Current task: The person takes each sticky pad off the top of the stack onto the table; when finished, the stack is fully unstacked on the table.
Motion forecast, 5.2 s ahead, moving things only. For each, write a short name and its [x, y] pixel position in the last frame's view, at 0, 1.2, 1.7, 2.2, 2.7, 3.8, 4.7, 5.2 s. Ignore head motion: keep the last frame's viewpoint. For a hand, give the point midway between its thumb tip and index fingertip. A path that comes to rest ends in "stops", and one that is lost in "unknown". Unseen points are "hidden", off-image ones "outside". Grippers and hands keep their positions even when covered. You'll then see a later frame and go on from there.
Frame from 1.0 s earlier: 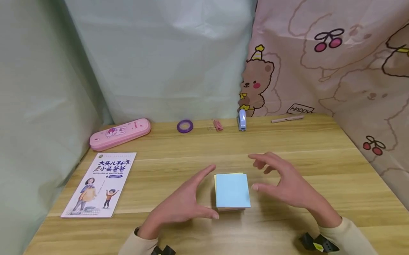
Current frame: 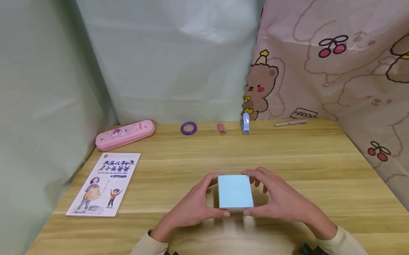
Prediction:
blue sticky note pad: [235, 191] [229, 155] [206, 137] [193, 142] [190, 148] [187, 150] stops
right hand: [236, 192] [230, 158] [206, 140] [193, 141] [187, 150] [187, 152] [188, 144] [214, 130]

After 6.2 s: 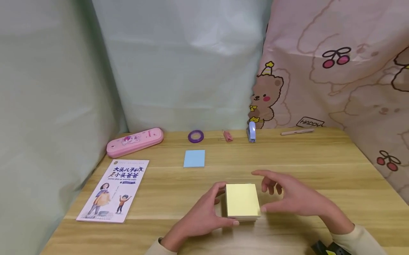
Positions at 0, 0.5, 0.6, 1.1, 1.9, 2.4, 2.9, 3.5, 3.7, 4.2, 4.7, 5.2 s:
yellow sticky note pad: [242, 200] [242, 200] [242, 200] [243, 199] [246, 179] [235, 157] [221, 157] [218, 158] stops
right hand: [249, 191] [244, 203] [243, 204] [243, 204] [248, 181] [236, 159] [221, 156] [218, 157] [217, 158] [217, 158] [219, 155] [228, 150]

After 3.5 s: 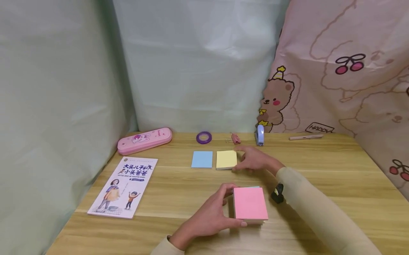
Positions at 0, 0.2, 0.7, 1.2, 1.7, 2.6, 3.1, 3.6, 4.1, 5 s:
right hand: [226, 159] [225, 159] [225, 160] [227, 156] [236, 152] [253, 196] [252, 203] stops

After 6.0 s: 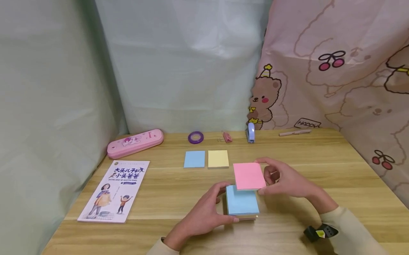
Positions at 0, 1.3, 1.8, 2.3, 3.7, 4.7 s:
pink sticky note pad: [249, 176] [244, 157] stops
right hand: [250, 179] [243, 157] [241, 158] [243, 157] [249, 153] [241, 199]

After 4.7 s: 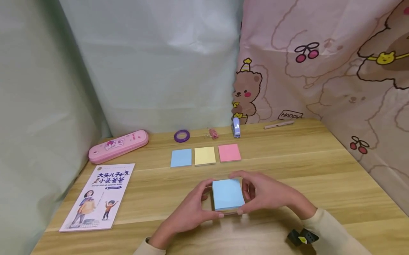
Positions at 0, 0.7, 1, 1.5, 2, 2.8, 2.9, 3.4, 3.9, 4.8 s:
blue sticky note pad: [228, 193] [228, 194] [228, 194] [228, 194] [234, 183] [255, 157] [255, 155] [255, 151] stops
right hand: [226, 194] [227, 196] [227, 196] [227, 196] [234, 185] [254, 158] [255, 156] [254, 151] stops

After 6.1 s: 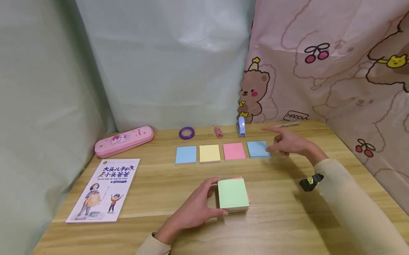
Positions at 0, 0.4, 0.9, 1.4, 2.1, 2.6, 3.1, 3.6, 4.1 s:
green sticky note pad: [233, 193] [233, 193] [233, 193] [233, 193] [233, 193] [233, 193] [233, 193] [236, 190] [247, 177]
right hand: [257, 141] [248, 154] [235, 192] [234, 194] [233, 195] [234, 195] [234, 194] [237, 191] [247, 177]

